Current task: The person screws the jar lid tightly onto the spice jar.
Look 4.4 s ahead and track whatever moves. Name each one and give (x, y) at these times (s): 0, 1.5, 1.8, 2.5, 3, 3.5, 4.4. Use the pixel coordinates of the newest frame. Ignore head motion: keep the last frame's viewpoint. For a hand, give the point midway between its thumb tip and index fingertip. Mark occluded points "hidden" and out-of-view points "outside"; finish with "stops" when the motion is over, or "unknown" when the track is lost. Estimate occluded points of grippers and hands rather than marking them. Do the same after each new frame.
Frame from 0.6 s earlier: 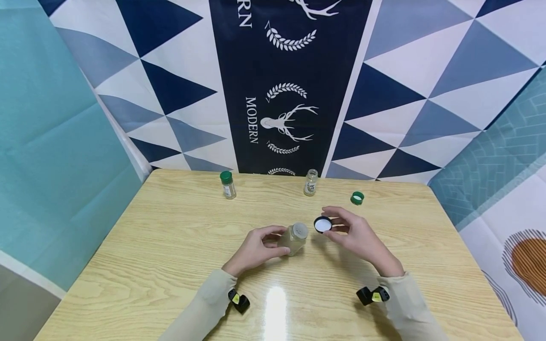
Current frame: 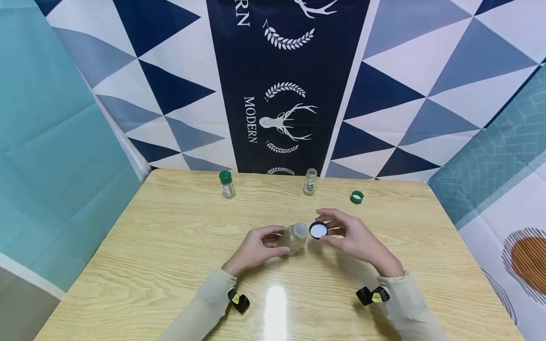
black jar lid: (318, 230) (308, 229) (303, 230) stops
right hand: (327, 226) (317, 227) (314, 231) (313, 234) stops

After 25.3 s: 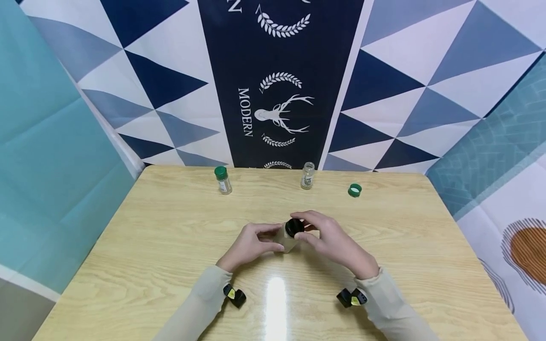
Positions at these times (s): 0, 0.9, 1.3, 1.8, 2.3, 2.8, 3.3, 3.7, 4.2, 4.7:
large glass spice jar: (289, 237) (287, 235) (285, 234) (284, 230) (281, 225) (279, 223) (278, 219) (276, 213) (274, 208) (272, 204)
black jar lid: (294, 227) (289, 225) (286, 223) (284, 218) (281, 213) (279, 213) (278, 208) (276, 201) (274, 196) (271, 192)
left hand: (293, 236) (291, 234) (291, 234) (290, 228) (283, 224) (279, 219) (282, 218) (280, 212) (277, 206) (275, 202)
right hand: (301, 226) (297, 225) (295, 227) (295, 222) (295, 220) (292, 215) (290, 211) (288, 206) (286, 202) (284, 198)

